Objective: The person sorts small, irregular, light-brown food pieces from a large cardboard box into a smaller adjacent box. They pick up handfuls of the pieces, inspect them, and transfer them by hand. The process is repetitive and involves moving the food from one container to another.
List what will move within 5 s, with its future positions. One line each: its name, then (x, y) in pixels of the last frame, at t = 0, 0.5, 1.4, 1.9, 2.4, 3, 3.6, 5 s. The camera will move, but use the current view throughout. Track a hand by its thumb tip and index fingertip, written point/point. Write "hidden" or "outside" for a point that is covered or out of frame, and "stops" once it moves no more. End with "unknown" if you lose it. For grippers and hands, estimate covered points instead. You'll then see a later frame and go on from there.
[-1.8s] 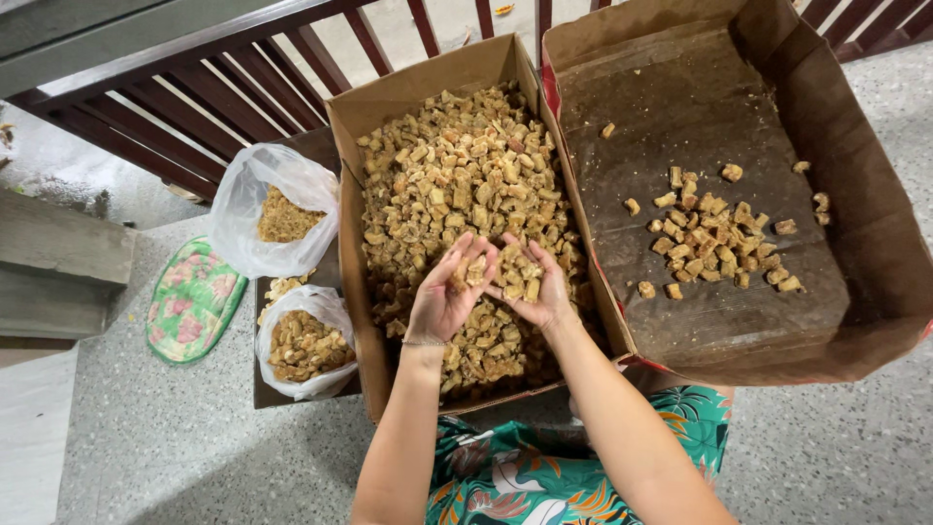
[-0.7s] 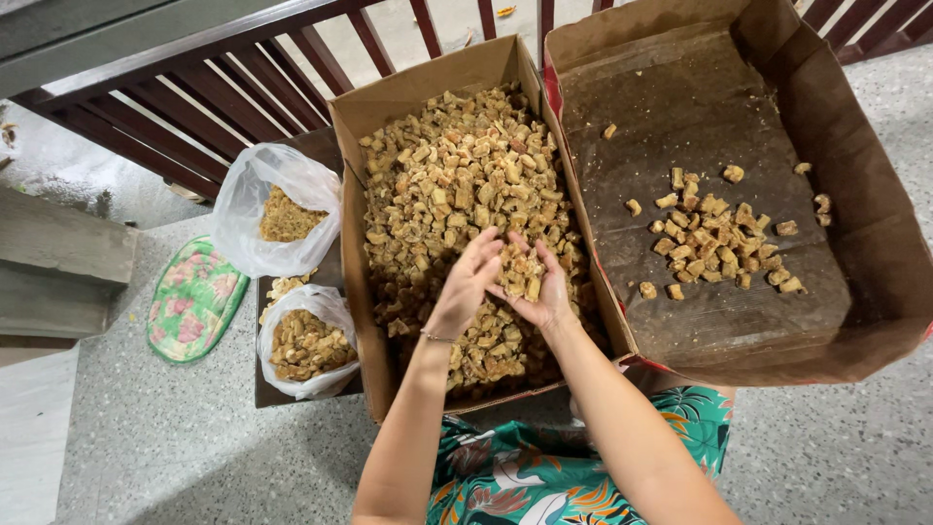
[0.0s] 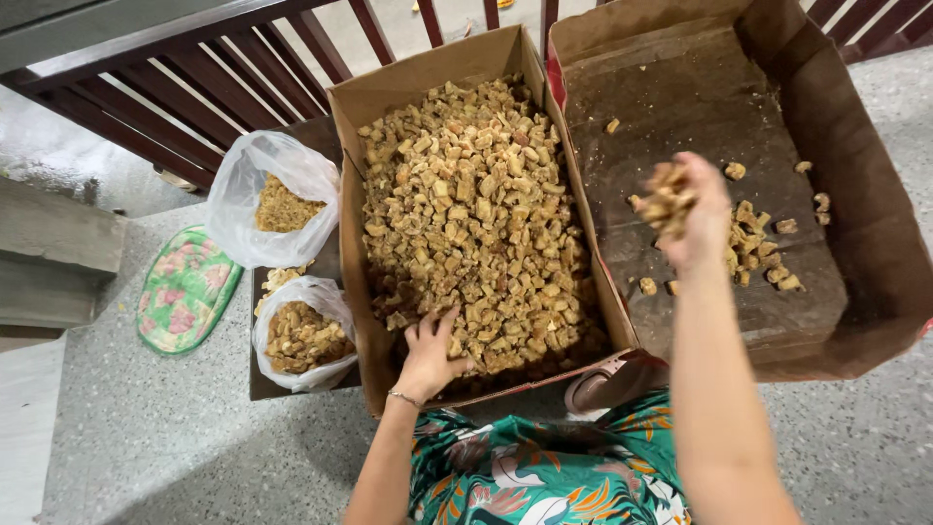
handful of light-brown food pieces: hidden hidden (495, 279) (499, 264) (488, 272) (497, 276) (503, 271) (531, 271)
left hand: (470, 366)/(453, 309) (461, 366)/(468, 329) (497, 264)/(493, 241) (479, 248)/(480, 233) (464, 249)/(467, 239) (488, 265)/(482, 251) (461, 261)/(469, 266) (516, 267)/(517, 255)
right hand: (693, 160)/(681, 160) (584, 193)/(582, 198) (538, 237)/(503, 240) (539, 238)/(505, 233) (506, 255)/(489, 256) (499, 261)/(494, 266) (518, 255)/(495, 259) (545, 242)/(514, 231)

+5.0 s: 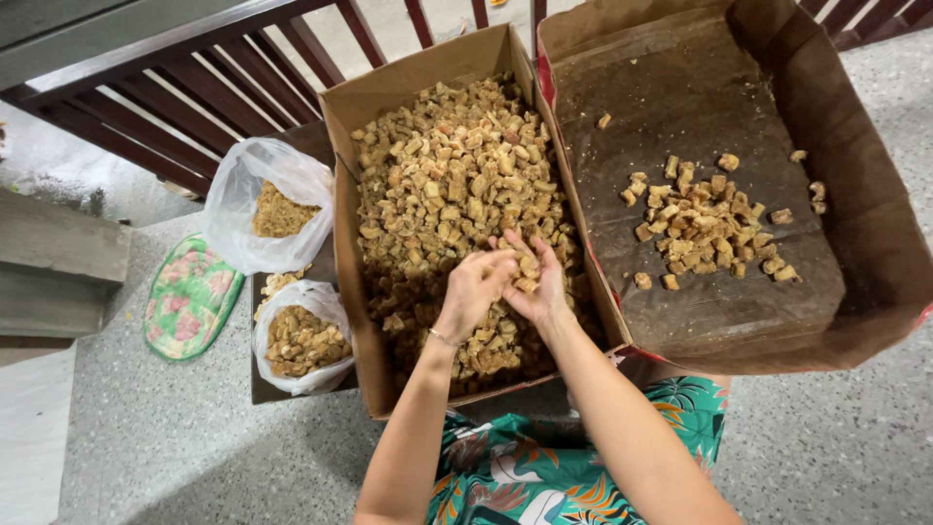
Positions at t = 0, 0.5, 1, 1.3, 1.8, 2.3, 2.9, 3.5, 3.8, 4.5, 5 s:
handful of light-brown food pieces: (520, 268) (507, 266) (505, 268) (498, 271) (512, 263) (517, 266) (552, 242) hidden hidden hidden hidden
left hand: (505, 264)/(506, 253) (475, 227)/(494, 225) (490, 247)/(486, 242) (481, 247)/(483, 242) (487, 263)/(500, 234) (511, 267)/(515, 220) (457, 299)/(434, 262) (492, 349)/(472, 306) (491, 363)/(481, 326) (469, 250)/(477, 234) (458, 259)/(459, 243)
right hand: (534, 238)/(503, 229) (524, 238)/(495, 243) (518, 238)/(495, 248) (506, 247)/(494, 247) (531, 237)/(504, 233) (534, 236)/(505, 243) (563, 216)/(552, 217) (633, 187)/(651, 170) (516, 223)/(509, 219) (544, 228)/(504, 222) (557, 232)/(507, 225)

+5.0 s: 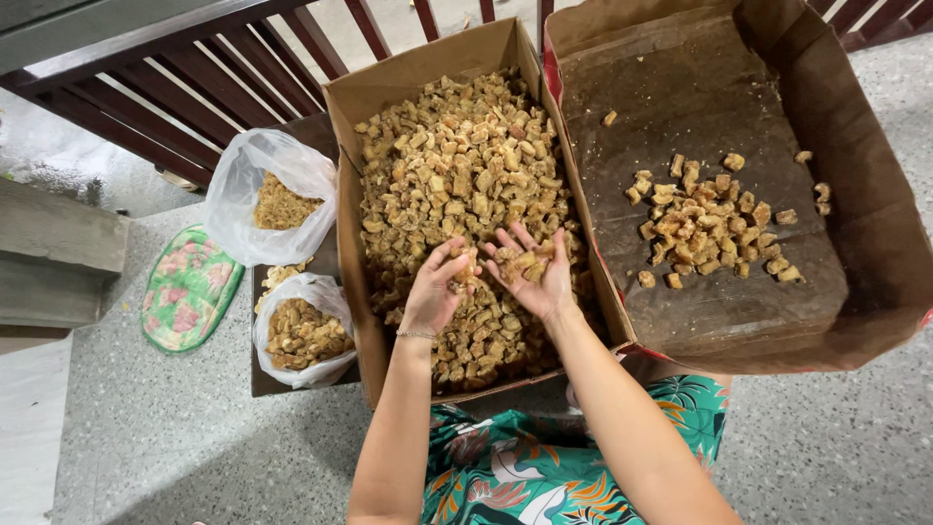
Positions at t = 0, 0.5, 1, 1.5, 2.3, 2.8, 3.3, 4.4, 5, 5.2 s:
handful of light-brown food pieces: (509, 265) (491, 275) (498, 277) (489, 274) (489, 263) (493, 275) (496, 272) (511, 270) (554, 242) (672, 231)
left hand: (464, 255)/(465, 239) (471, 251)/(484, 239) (487, 260)/(492, 239) (469, 249)/(479, 254) (455, 247)/(475, 258) (493, 266)/(488, 261) (483, 268)/(485, 262) (487, 220)/(506, 213) (431, 265)/(413, 243) (443, 281)/(401, 244)
right hand: (564, 230)/(513, 222) (507, 245)/(485, 254) (511, 242)/(491, 250) (496, 255)/(479, 251) (510, 245)/(502, 247) (504, 252)/(496, 252) (513, 246)/(493, 248) (543, 230)/(500, 233) (567, 215)/(550, 229) (674, 178)/(681, 166)

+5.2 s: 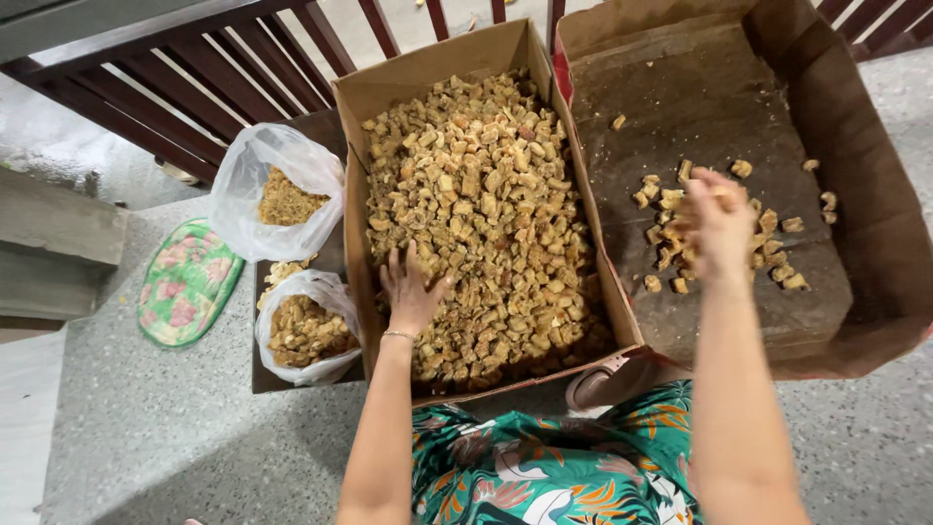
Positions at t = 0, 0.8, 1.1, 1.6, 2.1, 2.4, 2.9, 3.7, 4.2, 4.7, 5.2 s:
handful of light-brown food pieces: hidden hidden (479, 263) (506, 265) (503, 274) (491, 271) (490, 278) (512, 275) (516, 272) (502, 269) (517, 277)
left hand: (451, 277)/(410, 239) (441, 300)/(438, 272) (459, 283)/(461, 251) (490, 264)/(487, 240) (513, 271)/(511, 256) (491, 265)/(487, 249) (491, 272)/(495, 264) (520, 272)/(518, 246) (485, 243)/(509, 245) (425, 242)/(460, 235) (483, 222)/(518, 221)
right hand: (690, 180)/(697, 169) (506, 258)/(498, 247) (514, 241)/(504, 237) (542, 237)/(505, 234) (537, 242)/(489, 249) (496, 264)/(485, 248) (499, 259)/(490, 270) (550, 233)/(503, 235) (551, 233)/(502, 234) (548, 232)/(507, 234) (538, 232)/(496, 242)

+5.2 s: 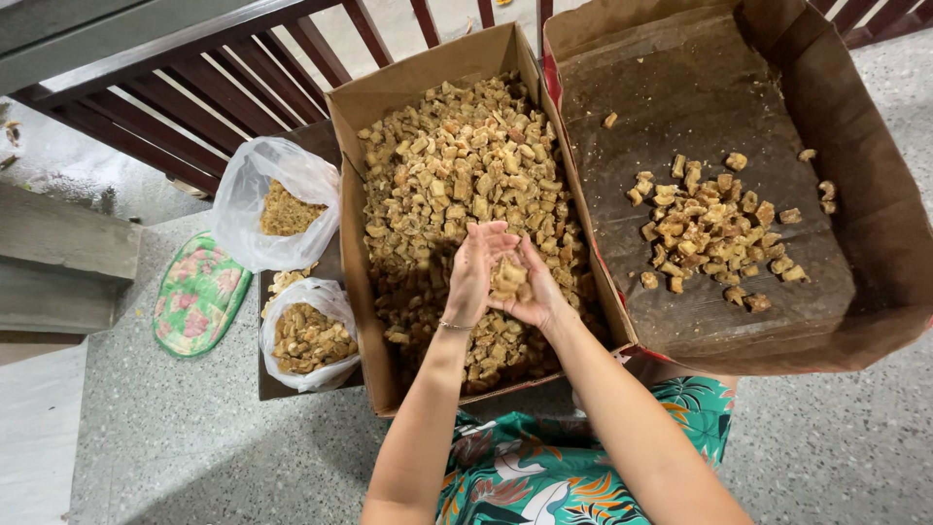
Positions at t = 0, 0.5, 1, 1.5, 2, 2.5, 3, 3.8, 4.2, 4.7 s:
handful of light-brown food pieces: (509, 279) (537, 268) (693, 233) hidden hidden hidden hidden hidden hidden hidden
handful of light-brown food pieces: hidden hidden hidden hidden (497, 272) (493, 267) (496, 269) (506, 265) (514, 273) (523, 263)
left hand: (469, 226)/(505, 224) (421, 263)/(410, 258) (490, 282)/(455, 249) (474, 305)/(470, 279) (508, 285)/(514, 228) (437, 250)/(458, 247) (482, 258)/(480, 247) (492, 260)/(503, 252) (510, 238)/(523, 234) (501, 235)/(515, 220)
right hand: (527, 233)/(487, 245) (541, 235)/(528, 238) (720, 184)/(734, 172) (538, 217)/(528, 216) (539, 232)/(509, 231) (537, 237)/(505, 230) (517, 247)/(497, 242) (540, 231)/(508, 238) (543, 230)/(502, 242) (550, 234)/(515, 256)

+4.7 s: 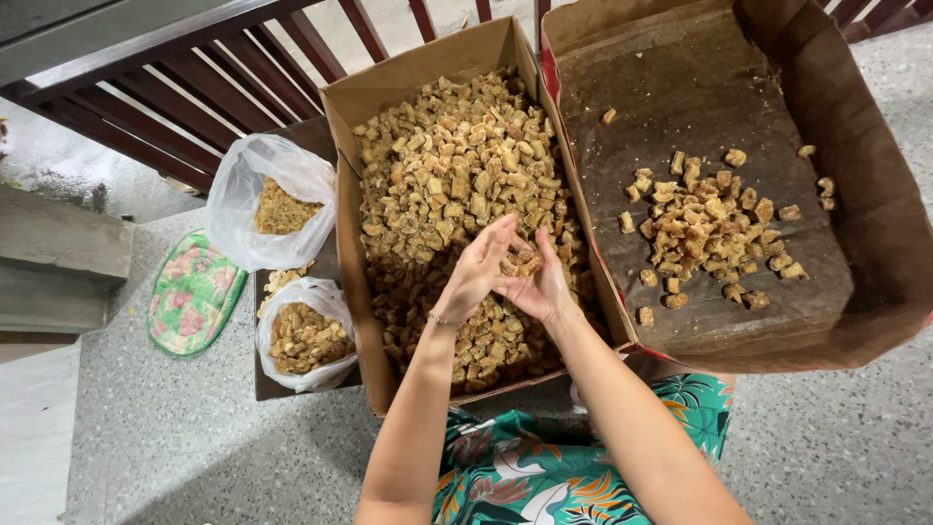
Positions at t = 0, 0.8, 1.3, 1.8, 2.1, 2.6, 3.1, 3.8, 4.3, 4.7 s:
handful of light-brown food pieces: (520, 260) (569, 244) (705, 241) hidden hidden hidden hidden hidden hidden hidden
handful of light-brown food pieces: hidden hidden hidden hidden hidden (479, 296) (502, 283) (524, 277) (507, 281) (518, 279)
left hand: (499, 231)/(513, 216) (503, 319)/(476, 267) (518, 312)/(491, 274) (560, 246)/(573, 209) (549, 291)/(547, 249) (490, 308)/(477, 263) (480, 250)/(496, 246) (524, 291)/(522, 273) (498, 273)/(497, 264) (490, 266)/(500, 258)
right hand: (549, 230)/(513, 252) (596, 209)/(574, 215) (741, 196)/(747, 186) (591, 250)/(589, 236) (588, 253)/(588, 238) (574, 248)/(575, 237) (552, 243)/(514, 247) (559, 240)/(516, 242) (513, 267)/(503, 273) (545, 243)/(518, 241)

